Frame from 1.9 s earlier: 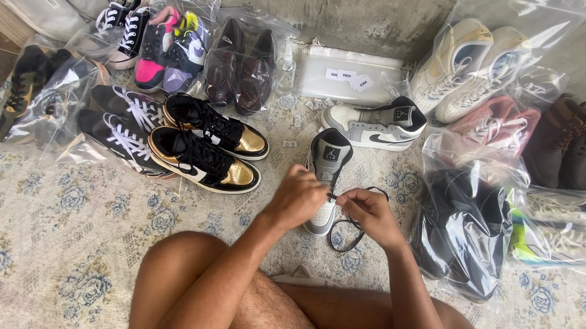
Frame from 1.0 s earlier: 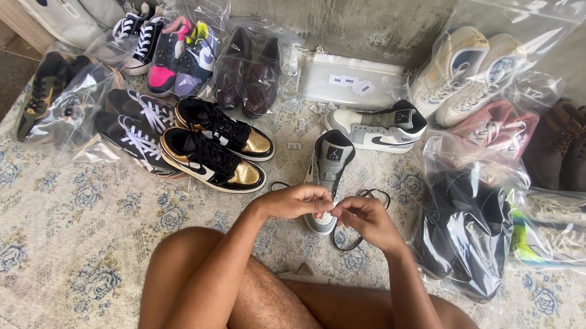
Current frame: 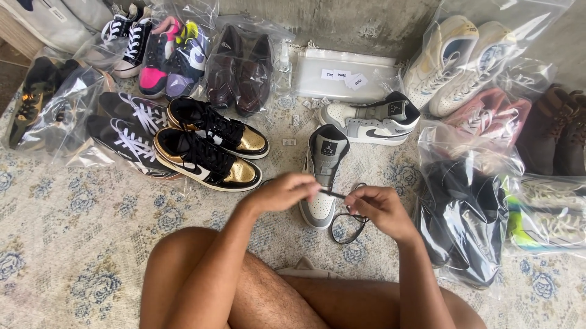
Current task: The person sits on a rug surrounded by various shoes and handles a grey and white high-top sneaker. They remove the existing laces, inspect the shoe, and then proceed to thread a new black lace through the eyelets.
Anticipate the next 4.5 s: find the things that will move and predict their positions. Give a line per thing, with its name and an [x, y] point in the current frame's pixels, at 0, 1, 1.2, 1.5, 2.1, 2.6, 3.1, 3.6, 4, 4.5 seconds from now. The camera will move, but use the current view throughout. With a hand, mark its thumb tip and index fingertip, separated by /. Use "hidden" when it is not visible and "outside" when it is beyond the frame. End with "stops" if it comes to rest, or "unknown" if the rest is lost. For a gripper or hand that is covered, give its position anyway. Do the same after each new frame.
black shoelace: [333, 195] [328, 187] [315, 180] [305, 180] [272, 193] [274, 186] [268, 189] [330, 195] [315, 211] [267, 192]
grey and white high-top sneaker: [322, 176] [322, 176] [322, 176] [322, 176] [322, 176] [322, 176] [322, 176] [322, 176] [327, 179] [334, 184]
left hand: [313, 187]/[314, 196] [300, 174]/[298, 185] [268, 166]/[260, 176] [254, 165]/[248, 179] [337, 207]/[336, 203] [254, 154]/[261, 146] [327, 189]/[335, 183] [318, 192]/[324, 187] [311, 200]/[303, 171] [319, 204]/[325, 164]
right hand: [354, 201]/[347, 204] [367, 199]/[360, 201] [388, 199]/[383, 200] [415, 199]/[412, 205] [344, 205]/[340, 196] [391, 194]/[385, 186] [341, 214]/[335, 193] [353, 209]/[344, 194] [348, 206]/[353, 194] [330, 214]/[353, 185]

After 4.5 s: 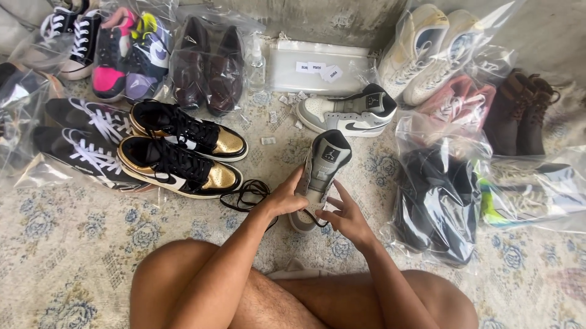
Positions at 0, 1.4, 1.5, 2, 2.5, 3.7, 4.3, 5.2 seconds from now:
black shoelace: [249, 195] [310, 199] [306, 200] [261, 201] [264, 200] stops
grey and white high-top sneaker: [318, 181] [335, 190] stops
left hand: [305, 203]/[307, 160] [296, 196]/[295, 201] [292, 194]/[295, 187] [331, 210]/[333, 213] [330, 205]/[331, 205] [332, 208]/[331, 207] stops
right hand: [318, 213]/[337, 181] [349, 219]/[351, 220] [345, 217]/[347, 217] [342, 216]/[338, 213] [350, 211]/[346, 210] [350, 204]/[344, 203] [350, 204]/[344, 203] [356, 217]/[352, 218]

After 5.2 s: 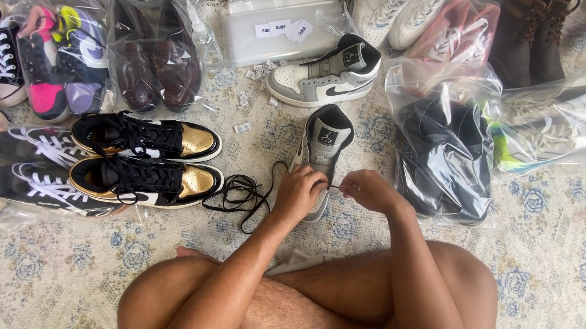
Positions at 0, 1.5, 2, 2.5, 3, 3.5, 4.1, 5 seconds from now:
black shoelace: [247, 195] [245, 194] [246, 192] [244, 193] [334, 186] [308, 181] [324, 179] [341, 183]
left hand: [324, 185]/[324, 182] [319, 185]/[320, 182] [319, 185]/[321, 182] [320, 185]/[322, 182] [319, 185]/[323, 183] [311, 183]/[319, 184] [285, 169]/[300, 165] [268, 161]/[274, 155]
right hand: [347, 189]/[343, 190] [340, 189]/[339, 182] [356, 185]/[354, 188] [335, 188]/[334, 187] [383, 189]/[381, 189] [324, 185]/[315, 185] [349, 162]/[345, 187] [389, 190]/[393, 199]

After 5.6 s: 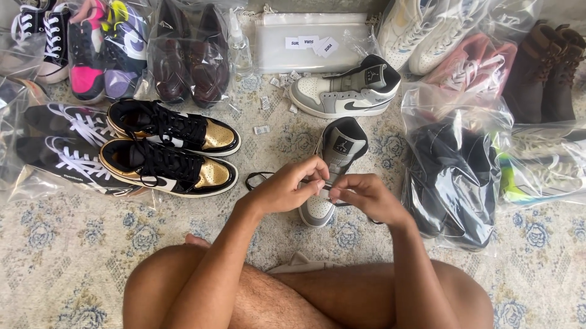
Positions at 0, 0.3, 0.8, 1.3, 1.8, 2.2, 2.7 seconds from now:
black shoelace: [328, 186] [359, 195] [349, 186] [367, 199] [339, 194] [341, 194] [354, 195]
left hand: [318, 185]/[327, 180] [297, 169]/[302, 164] [318, 178]/[328, 177] [296, 171]/[305, 170] [331, 197]/[331, 205] [315, 181]/[314, 197] [286, 168]/[288, 179]
right hand: [338, 195]/[332, 198] [399, 213]/[401, 219] [344, 194]/[336, 177] [384, 196]/[389, 200] [345, 205]/[343, 211] [359, 200]/[358, 208] [391, 208]/[390, 214]

